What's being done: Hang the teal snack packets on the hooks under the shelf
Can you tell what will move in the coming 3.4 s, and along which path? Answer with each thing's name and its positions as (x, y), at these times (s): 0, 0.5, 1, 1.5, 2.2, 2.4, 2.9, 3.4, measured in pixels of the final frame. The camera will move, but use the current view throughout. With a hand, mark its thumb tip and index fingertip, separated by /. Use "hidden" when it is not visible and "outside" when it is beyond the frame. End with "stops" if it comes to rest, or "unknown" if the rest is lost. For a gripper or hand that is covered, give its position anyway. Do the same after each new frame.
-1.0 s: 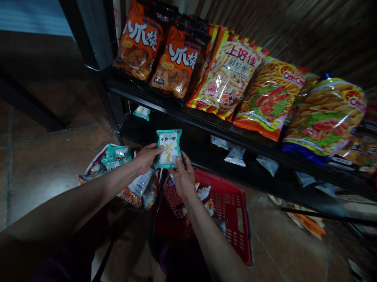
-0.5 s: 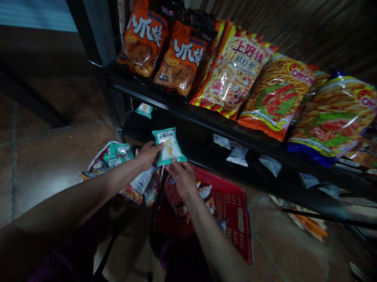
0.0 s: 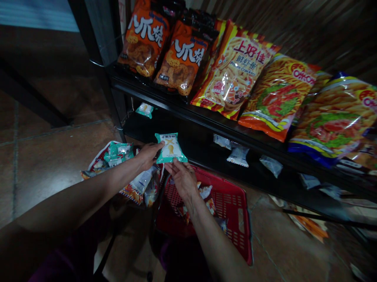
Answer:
teal snack packet: (170, 148) (170, 147) (172, 145) (170, 143) (168, 147) (163, 141) (149, 120) (145, 111)
right hand: (175, 159)/(178, 162) (178, 158)/(179, 162) (179, 159)/(178, 160) (177, 158)/(176, 160) (171, 157)/(173, 154) (163, 149)/(166, 147) (147, 124)/(153, 123) (145, 120)/(151, 119)

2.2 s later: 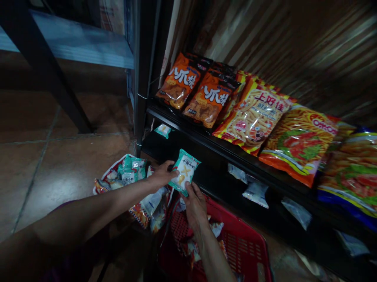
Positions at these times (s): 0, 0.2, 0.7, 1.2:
teal snack packet: (184, 172) (179, 164) (167, 141) (164, 132)
left hand: (179, 172)/(177, 164) (175, 168)/(172, 155) (160, 141)/(161, 134) (157, 137)/(157, 129)
right hand: (187, 182)/(188, 179) (179, 172)/(182, 170) (165, 145)/(170, 145) (162, 140)/(167, 139)

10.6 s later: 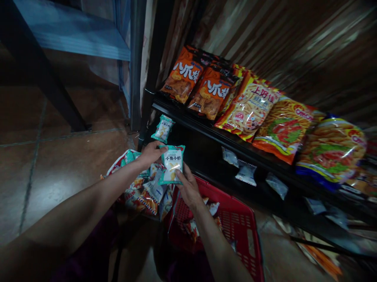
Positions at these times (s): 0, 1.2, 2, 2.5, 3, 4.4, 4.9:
teal snack packet: (172, 164) (182, 159) (182, 159) (182, 159) (180, 159) (182, 166) (185, 165)
left hand: (169, 149)/(167, 148) (173, 142)/(171, 144) unknown
right hand: (177, 171)/(179, 160) (183, 175)/(186, 177) (183, 177)/(188, 180) (184, 174)/(184, 177) (191, 171)/(187, 173) (190, 179)/(190, 177) (196, 177)/(195, 175)

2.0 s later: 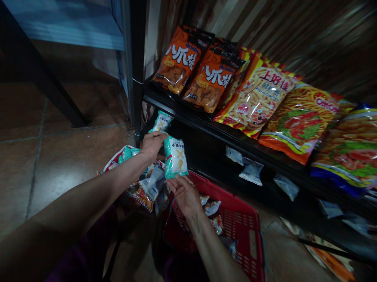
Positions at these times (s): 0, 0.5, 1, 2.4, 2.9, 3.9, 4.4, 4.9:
teal snack packet: (176, 157) (176, 157) (175, 156) (175, 163) (179, 163) (183, 163) (183, 165) (183, 160)
right hand: (176, 175)/(181, 179) (176, 173)/(178, 175) (184, 169)/(182, 172) (184, 178)/(184, 176) (191, 176)/(190, 174) (198, 177)/(199, 179) (197, 178)/(198, 182) (189, 183)/(187, 184)

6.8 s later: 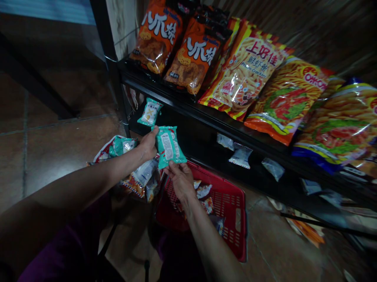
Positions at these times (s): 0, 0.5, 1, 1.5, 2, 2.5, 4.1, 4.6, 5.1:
teal snack packet: (168, 146) (171, 150) (165, 152) (165, 149) (166, 152) (165, 150) (177, 151) stops
left hand: (159, 125)/(163, 131) (164, 131)/(163, 132) (163, 132)/(162, 132) (160, 129)/(160, 132) (165, 130)/(165, 132) (163, 126)/(161, 131) (173, 132)/(172, 137) (175, 139)/(178, 141) (175, 139)/(177, 142)
right hand: (171, 161)/(173, 162) (173, 165)/(178, 164) (170, 167)/(173, 163) (174, 162)/(174, 162) (181, 160)/(182, 163) (180, 161)/(181, 166) (186, 158)/(185, 152) (186, 160)/(192, 147) (178, 163)/(181, 148)

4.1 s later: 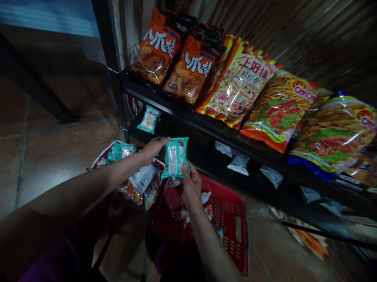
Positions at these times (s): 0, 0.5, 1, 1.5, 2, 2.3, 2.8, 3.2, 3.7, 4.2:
teal snack packet: (175, 157) (175, 159) (174, 159) (172, 157) (174, 151) (171, 151) (157, 132) (149, 123) stops
left hand: (171, 139)/(171, 143) (174, 146)/(177, 147) (173, 146)/(176, 148) (170, 144)/(175, 146) (168, 152)/(174, 152) (163, 155)/(163, 143) (151, 136)/(150, 127) (143, 125)/(143, 117) stops
right hand: (184, 164)/(184, 158) (185, 166)/(191, 154) (176, 170)/(179, 154) (165, 169)/(178, 154) (165, 165)/(172, 153) (164, 164)/(171, 152) (153, 143)/(156, 134) (146, 128)/(150, 124) stops

